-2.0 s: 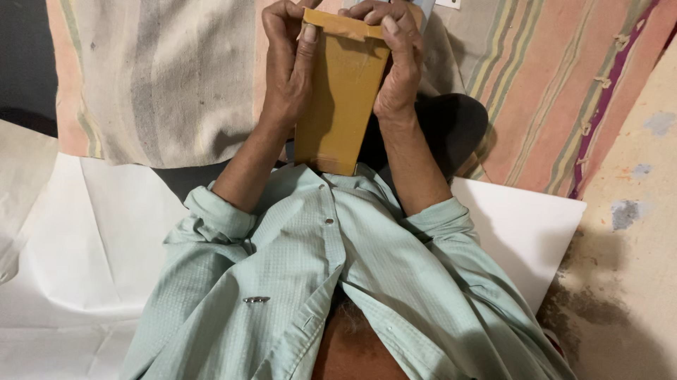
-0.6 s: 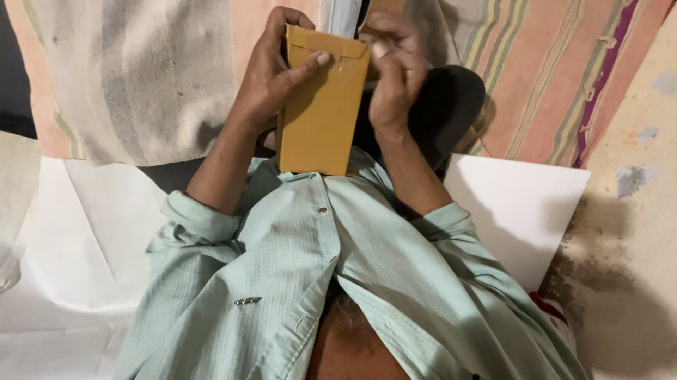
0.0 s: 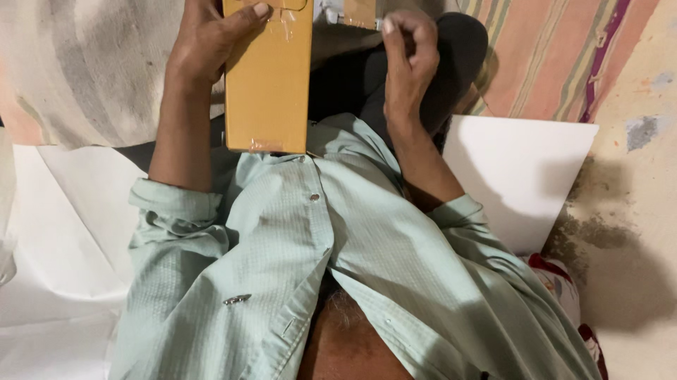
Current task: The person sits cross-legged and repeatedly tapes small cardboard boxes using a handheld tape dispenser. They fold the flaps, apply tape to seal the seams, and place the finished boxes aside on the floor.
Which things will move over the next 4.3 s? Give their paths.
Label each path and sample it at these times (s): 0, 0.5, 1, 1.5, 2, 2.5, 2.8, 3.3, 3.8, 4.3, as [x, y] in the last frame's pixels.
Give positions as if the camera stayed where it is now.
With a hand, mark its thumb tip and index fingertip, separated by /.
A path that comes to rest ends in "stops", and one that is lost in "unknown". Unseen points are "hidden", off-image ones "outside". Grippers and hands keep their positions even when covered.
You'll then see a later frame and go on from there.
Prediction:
yellow cardboard box: [268, 69] [237, 108] [262, 101] [265, 106] [268, 109] [271, 109] [270, 106] [263, 109] [256, 90] [248, 70]
strip of brown tape: [360, 13] [360, 13] [360, 13] [370, 26] [372, 51] [373, 64] [373, 68] [337, 81] [302, 57] [261, 53]
left hand: [261, 12]/outside [297, 75]/[299, 61] [309, 69]/[332, 39] [328, 65]/[350, 55] [326, 76]/[344, 59] [326, 73]/[353, 53] [322, 78]/[352, 52] [333, 66]/[341, 62] unknown
right hand: [390, 24]/[388, 23] [381, 17]/[377, 18] [399, 10]/[391, 1] [377, 18]/[385, 46] [372, 54]/[372, 65] [370, 64]/[366, 76] [370, 68]/[366, 81] [341, 86]/[338, 85] [309, 55]/[309, 64] [263, 43]/[271, 56]

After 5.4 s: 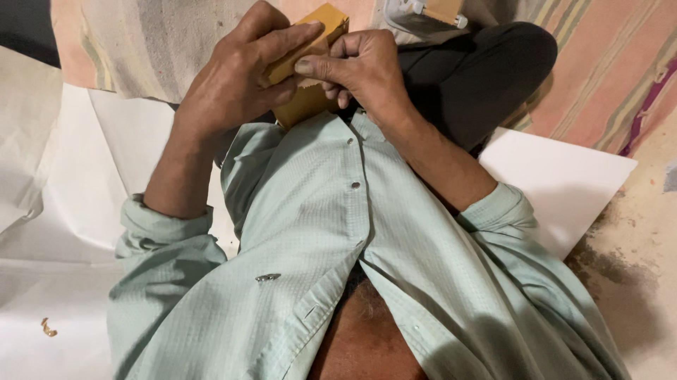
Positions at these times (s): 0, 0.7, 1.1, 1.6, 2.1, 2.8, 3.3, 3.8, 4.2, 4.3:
yellow cardboard box: [307, 72] [293, 59] [305, 73] [310, 64] [328, 53] outside [312, 22] [271, 67] [286, 70] [288, 71]
strip of brown tape: [310, 60] [285, 44] hidden hidden hidden hidden hidden hidden hidden hidden
left hand: [296, 85]/[310, 26] [272, 69]/[279, 9] [277, 88]/[299, 12] [325, 29]/outside outside outside outside [356, 62]/outside [363, 69]/outside [362, 67]/outside
right hand: [304, 62]/[325, 76] [317, 91]/[330, 102] [281, 56]/[305, 15] [300, 70]/[314, 15] [324, 44]/outside [389, 9]/outside outside outside/[349, 9] [378, 8]/outside [389, 18]/[368, 0]

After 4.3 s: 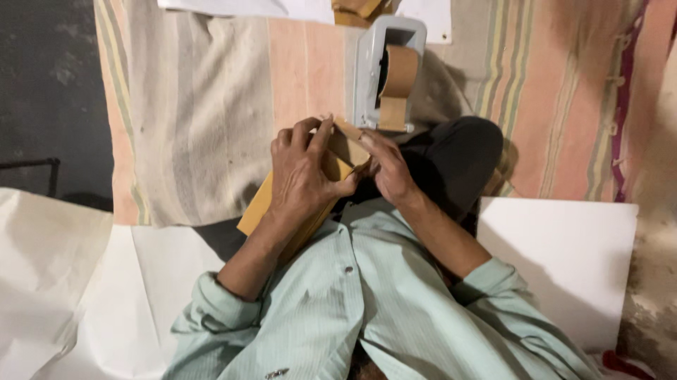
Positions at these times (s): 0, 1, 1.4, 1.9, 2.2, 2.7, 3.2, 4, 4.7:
yellow cardboard box: [296, 192] [283, 118] [275, 119] [299, 104] [290, 94] [294, 86] [295, 95] stops
left hand: [350, 180]/[324, 118] [335, 142]/[319, 79] [338, 143]/[314, 76] [300, 124]/[240, 78] [262, 100]/[221, 71] [286, 99]/[229, 59] [283, 73]/[245, 75] [300, 146]/[261, 63] [274, 136]/[260, 66]
right hand: [365, 143]/[348, 134] [348, 96]/[343, 69] [335, 107]/[329, 78] [331, 99]/[339, 67] [332, 88]/[343, 60] [320, 94]/[341, 55] [297, 121]/[321, 61] [299, 134]/[332, 71] [329, 121]/[327, 77]

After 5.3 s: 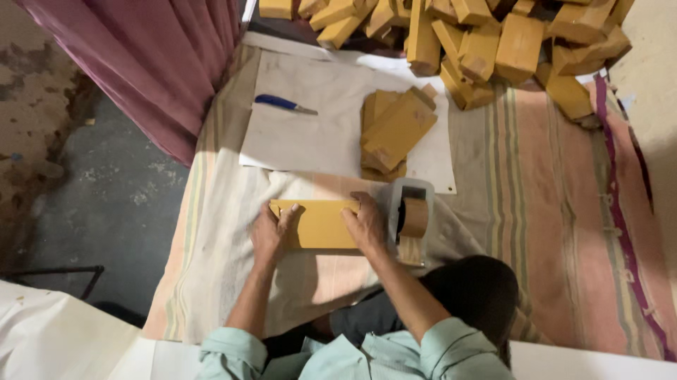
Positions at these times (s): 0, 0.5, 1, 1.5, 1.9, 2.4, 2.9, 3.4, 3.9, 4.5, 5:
yellow cardboard box: [318, 224] [322, 218] stops
left hand: [298, 205]/[274, 199] [317, 205]/[292, 180] [329, 245]/[309, 184] [324, 240]/[316, 185] [334, 239]/[321, 181] [325, 235]/[319, 182] [329, 240]/[319, 183] [322, 241]/[321, 183] [321, 244]/[321, 184] [316, 243]/[313, 189] [320, 228]/[303, 206]
right hand: [344, 209]/[353, 192] [335, 211]/[353, 188] [323, 216]/[352, 185] [315, 235]/[341, 190] [313, 221]/[339, 186] [314, 224]/[336, 185] [316, 221]/[335, 186] [313, 231]/[338, 189] [315, 235]/[339, 191] [331, 248]/[332, 199] [331, 224]/[338, 204]

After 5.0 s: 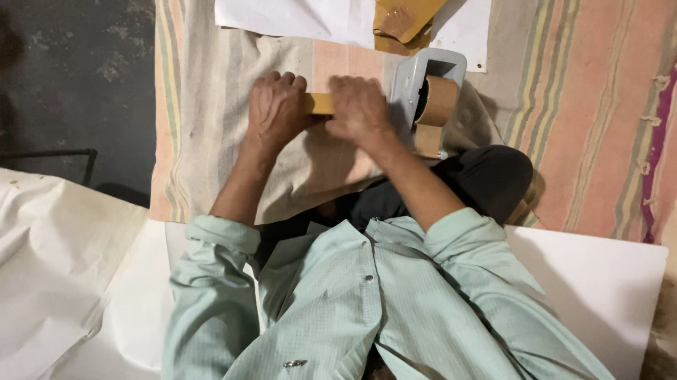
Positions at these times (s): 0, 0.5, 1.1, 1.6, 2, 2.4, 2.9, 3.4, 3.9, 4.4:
yellow cardboard box: [319, 104] [324, 99] [316, 80] [316, 76] [317, 78] [320, 74] [326, 77] [322, 80] [302, 119] [655, 57]
left hand: [318, 122]/[296, 95] [309, 113]/[296, 91] [324, 125]/[293, 45] [316, 124]/[273, 45] [312, 122]/[259, 75] [329, 136]/[282, 66] [332, 131]/[329, 47] [303, 125]/[305, 40] [271, 154]/[255, 80] [281, 150]/[265, 112]
right hand: [331, 118]/[339, 92] [339, 120]/[353, 91] [317, 85]/[344, 40] [314, 104]/[357, 46] [312, 122]/[358, 46] [316, 119]/[358, 50] [326, 115]/[356, 54] [324, 120]/[350, 58] [338, 116]/[351, 77] [611, 97]/[588, 101]

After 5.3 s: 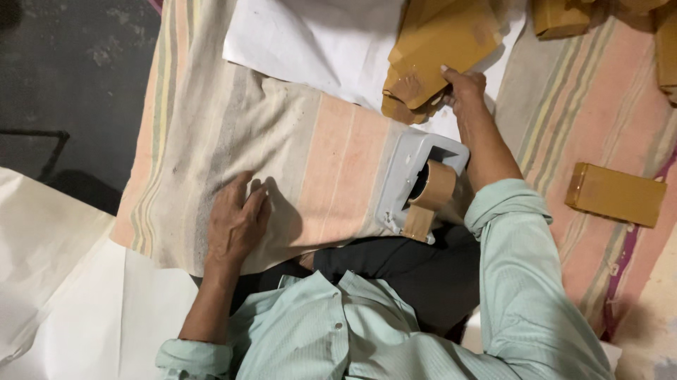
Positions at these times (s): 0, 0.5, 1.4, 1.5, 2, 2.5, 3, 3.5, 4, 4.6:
yellow cardboard box with loose flaps: [444, 47] [473, 43] [321, 205] [319, 208] [330, 223] [332, 234] [331, 234] [331, 236] [332, 244] [334, 250]
left hand: [266, 196]/[262, 185] [264, 195]/[260, 187] [306, 171]/[290, 156] [309, 174]/[294, 156] [338, 204]/[321, 164] [340, 197]/[317, 181] [326, 201]/[303, 182] [312, 191]/[316, 195] [341, 200]/[334, 168] [332, 236]/[337, 190]
right hand: [446, 64]/[451, 68] [518, 29]/[524, 44] [332, 190]/[353, 162] [329, 185]/[355, 155] [348, 173]/[351, 159] [367, 177]/[347, 162] [344, 186]/[344, 173] [346, 190]/[346, 173] [346, 195]/[340, 181] [353, 196]/[342, 197]

